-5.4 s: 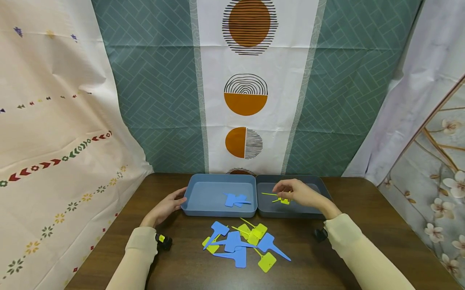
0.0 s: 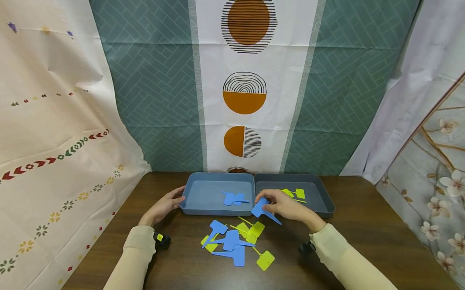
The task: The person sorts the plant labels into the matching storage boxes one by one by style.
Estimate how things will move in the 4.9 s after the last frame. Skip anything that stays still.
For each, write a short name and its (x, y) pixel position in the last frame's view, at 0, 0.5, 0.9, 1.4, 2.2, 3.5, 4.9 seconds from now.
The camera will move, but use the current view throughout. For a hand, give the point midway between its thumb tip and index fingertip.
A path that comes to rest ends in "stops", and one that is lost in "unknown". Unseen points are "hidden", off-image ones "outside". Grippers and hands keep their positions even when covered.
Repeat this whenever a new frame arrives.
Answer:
blue T-shaped plant label: (261, 208) (254, 192) (250, 185) (248, 182) (240, 176) (232, 197) (232, 197)
right hand: (257, 206) (250, 190) (246, 182) (244, 180) (235, 174) (237, 175) (257, 192)

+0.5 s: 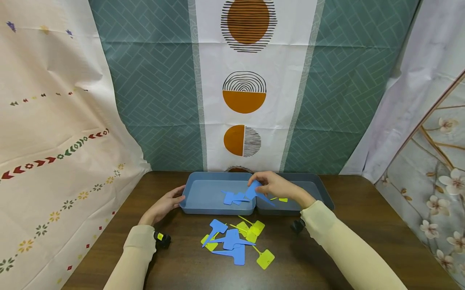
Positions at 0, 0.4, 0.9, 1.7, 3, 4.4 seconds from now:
blue T-shaped plant label: (254, 191) (250, 184) (248, 181) (239, 176) (232, 196) (232, 196)
right hand: (250, 189) (245, 182) (244, 179) (235, 174) (237, 174) (257, 191)

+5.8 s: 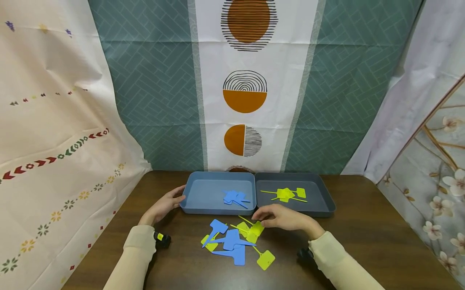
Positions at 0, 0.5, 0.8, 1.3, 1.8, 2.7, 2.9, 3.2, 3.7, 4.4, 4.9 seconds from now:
lime green plant label: (256, 229) (257, 228) (258, 229) (259, 231) (259, 229) (271, 206) (277, 201) (280, 199) (289, 191) (297, 182) (297, 181)
right hand: (255, 222) (251, 231) (252, 234) (254, 236) (253, 232) (266, 207) (271, 202) (276, 199) (283, 192) (291, 181) (291, 180)

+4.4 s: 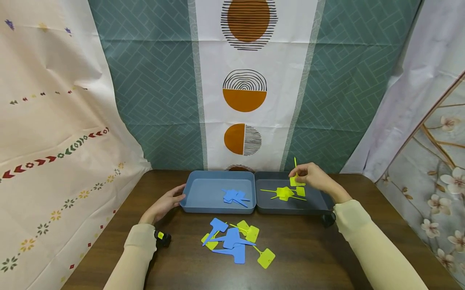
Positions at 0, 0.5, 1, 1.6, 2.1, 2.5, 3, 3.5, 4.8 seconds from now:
lime green plant label: (296, 180) (297, 180) (293, 185) (285, 192) stops
right hand: (291, 180) (291, 179) (289, 183) (284, 183) (283, 182) (280, 181) (278, 188) (270, 205) (251, 232)

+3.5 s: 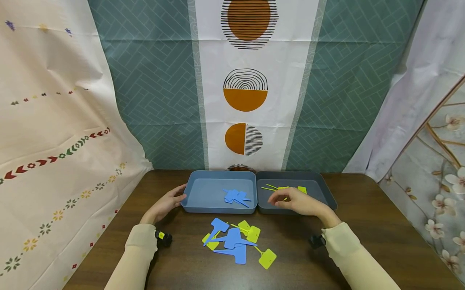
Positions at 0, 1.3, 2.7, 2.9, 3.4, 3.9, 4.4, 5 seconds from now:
lime green plant label: (254, 234) (254, 234) (255, 236) (254, 236) (252, 233) (260, 219) (278, 202) (287, 192)
right hand: (271, 205) (252, 232) (250, 234) (252, 233) (253, 231) (260, 219) (276, 202) (285, 191)

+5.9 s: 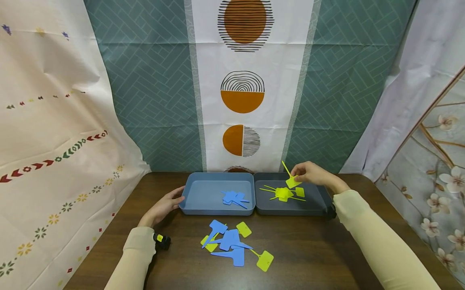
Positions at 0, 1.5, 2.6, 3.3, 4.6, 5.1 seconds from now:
lime green plant label: (293, 181) (295, 196) stops
lime green plant label: (264, 260) (264, 260) (264, 260) (264, 260) (264, 258) (261, 249)
right hand: (291, 179) (293, 182) (277, 193) (266, 215) (263, 249) (261, 247)

